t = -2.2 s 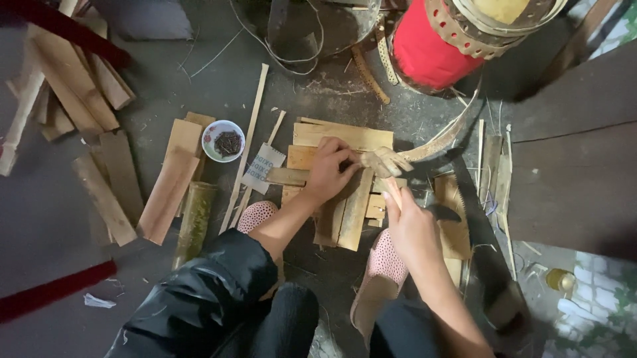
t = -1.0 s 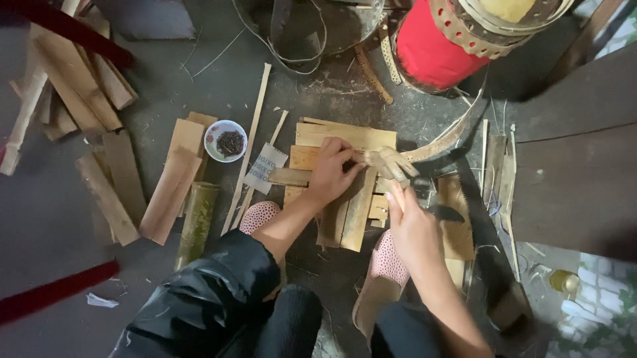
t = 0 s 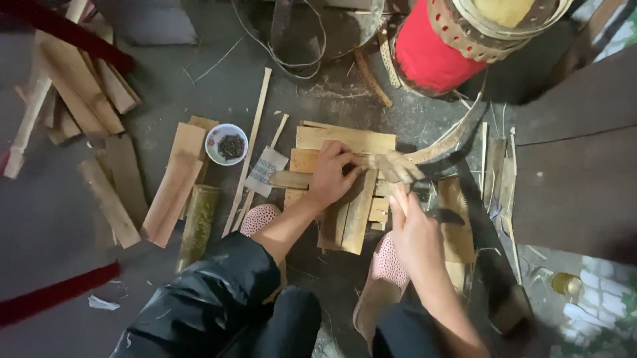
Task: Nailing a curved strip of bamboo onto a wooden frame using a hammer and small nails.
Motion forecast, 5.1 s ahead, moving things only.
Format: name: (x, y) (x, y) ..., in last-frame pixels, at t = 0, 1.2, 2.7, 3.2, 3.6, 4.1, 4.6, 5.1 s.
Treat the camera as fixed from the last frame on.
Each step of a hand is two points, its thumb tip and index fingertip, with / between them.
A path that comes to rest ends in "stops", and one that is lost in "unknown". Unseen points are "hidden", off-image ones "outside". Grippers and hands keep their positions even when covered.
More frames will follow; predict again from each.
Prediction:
claw hammer with wooden handle: (401, 189) (437, 222) (398, 189) (400, 190) (397, 190) (397, 188) (394, 188) (418, 198)
left hand: (363, 168)/(358, 166) (361, 215)/(362, 189) (378, 210)/(366, 171) stops
right hand: (390, 202)/(404, 199) (432, 230)/(428, 247) (390, 201)/(403, 200) (391, 200)/(407, 198) (389, 199)/(404, 197) (393, 202)/(405, 199) (390, 200)/(399, 195) (410, 209)/(420, 215)

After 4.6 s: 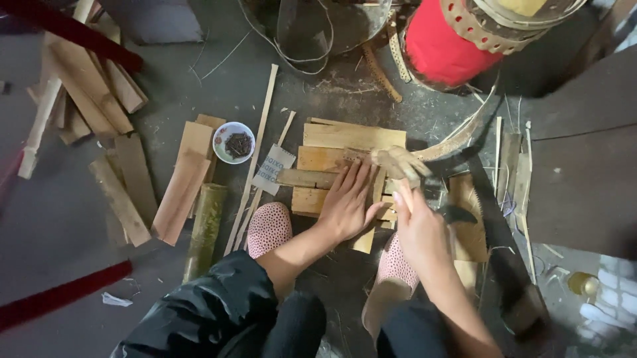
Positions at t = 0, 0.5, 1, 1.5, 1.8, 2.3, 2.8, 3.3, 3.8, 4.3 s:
claw hammer with wooden handle: (403, 185) (429, 195) (430, 195) (422, 191) (415, 190) (423, 193) (411, 187) (404, 183) stops
left hand: (385, 205)/(374, 165) (384, 203)/(376, 163) (388, 214)/(383, 174) (390, 204)/(383, 166) (390, 206)/(383, 168) (387, 207)/(380, 169) (377, 200)/(374, 166) stops
right hand: (399, 197)/(409, 193) (420, 207)/(430, 213) (422, 207)/(432, 211) (414, 204)/(427, 207) (408, 202)/(422, 204) (416, 205)/(431, 205) (403, 200)/(419, 201) (398, 196)/(413, 195) stops

